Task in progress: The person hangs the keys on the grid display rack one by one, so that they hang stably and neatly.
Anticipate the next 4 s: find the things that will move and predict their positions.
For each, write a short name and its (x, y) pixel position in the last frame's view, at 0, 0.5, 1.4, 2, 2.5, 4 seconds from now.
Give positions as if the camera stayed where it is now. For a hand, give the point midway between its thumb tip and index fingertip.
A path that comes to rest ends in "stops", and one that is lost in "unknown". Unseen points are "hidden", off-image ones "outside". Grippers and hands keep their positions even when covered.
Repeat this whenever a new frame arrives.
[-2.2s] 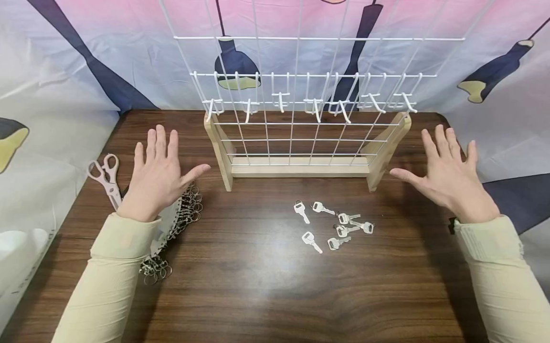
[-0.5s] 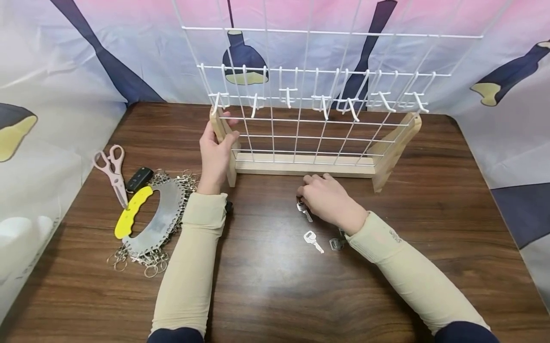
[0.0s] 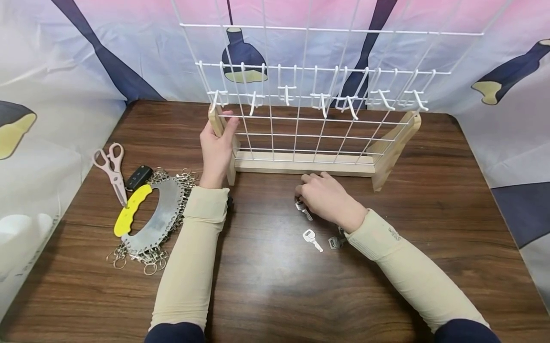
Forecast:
silver key with ring: (303, 210) (304, 210) (305, 216) (304, 217) (302, 217) (259, 181)
right hand: (294, 198) (293, 200) (296, 203) (298, 206) (294, 210) (250, 176)

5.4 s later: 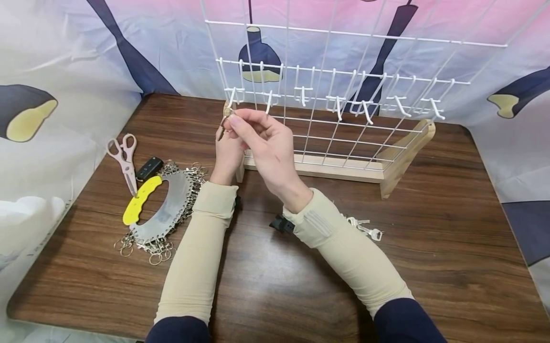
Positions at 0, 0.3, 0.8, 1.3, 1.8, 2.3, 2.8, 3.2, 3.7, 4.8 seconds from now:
silver key with ring: (223, 129) (224, 128) (234, 129) (235, 118) stops
silver key with ring: hidden hidden hidden (327, 210) (331, 213) (335, 215) (335, 215) (332, 215) (327, 214) (286, 177)
right hand: (224, 119) (223, 117) (230, 119) (265, 172) (314, 205) (314, 205) (315, 205) (316, 205) (315, 205) (283, 171)

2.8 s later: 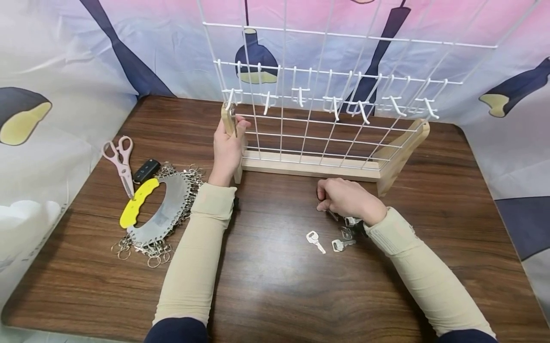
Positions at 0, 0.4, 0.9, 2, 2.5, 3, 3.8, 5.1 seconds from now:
silver key with ring: (333, 214) (330, 214) (325, 214) (283, 177) (264, 147) (261, 138) (267, 133) (266, 121)
right hand: (313, 205) (314, 205) (313, 205) (282, 171) (265, 135) (259, 125) (265, 122) (309, 234)

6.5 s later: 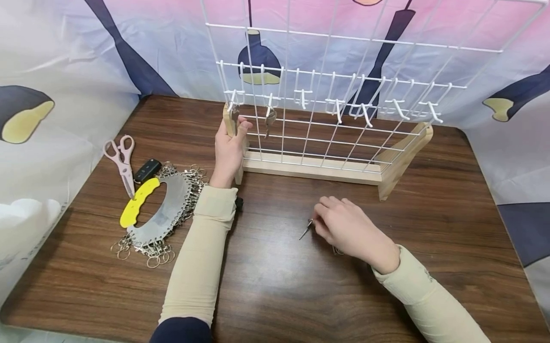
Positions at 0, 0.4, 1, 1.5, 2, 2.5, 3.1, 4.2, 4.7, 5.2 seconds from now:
silver key with ring: (306, 231) (299, 209) (298, 154) (300, 133) (303, 130) (302, 127) (301, 119) stops
right hand: (310, 224) (300, 201) (296, 143) (298, 120) (300, 114) (300, 114) (297, 141) (341, 218) (340, 219) (338, 222)

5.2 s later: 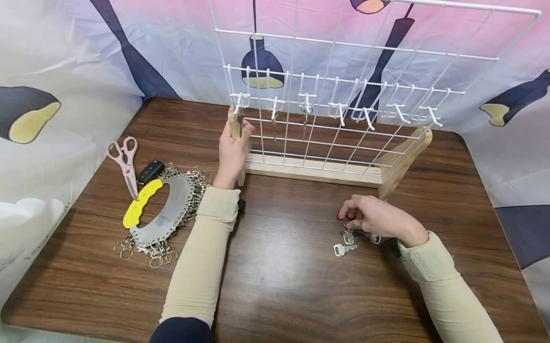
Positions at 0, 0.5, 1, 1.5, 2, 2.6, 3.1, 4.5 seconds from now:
silver key with ring: (350, 228) (349, 229) (348, 230) (347, 232) (347, 234) (340, 230) (335, 219) (332, 154)
right hand: (339, 224) (338, 225) (337, 223) (336, 223) (336, 224) (338, 222) (332, 212) (338, 142)

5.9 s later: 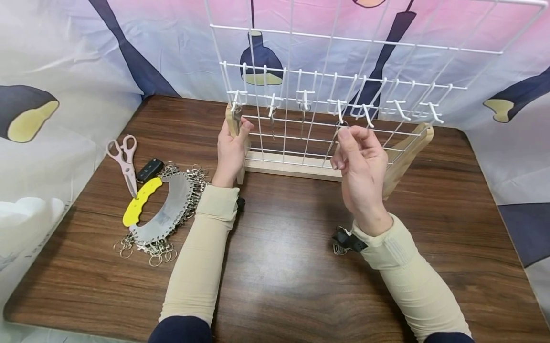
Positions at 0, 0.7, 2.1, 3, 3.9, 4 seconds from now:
silver key with ring: (332, 144) (332, 143) (335, 128) stops
silver key with ring: (346, 237) (346, 237) (346, 237) (344, 234) (340, 223) (339, 222)
right hand: (337, 133) (337, 131) (346, 155) (341, 234) (339, 223) (338, 222)

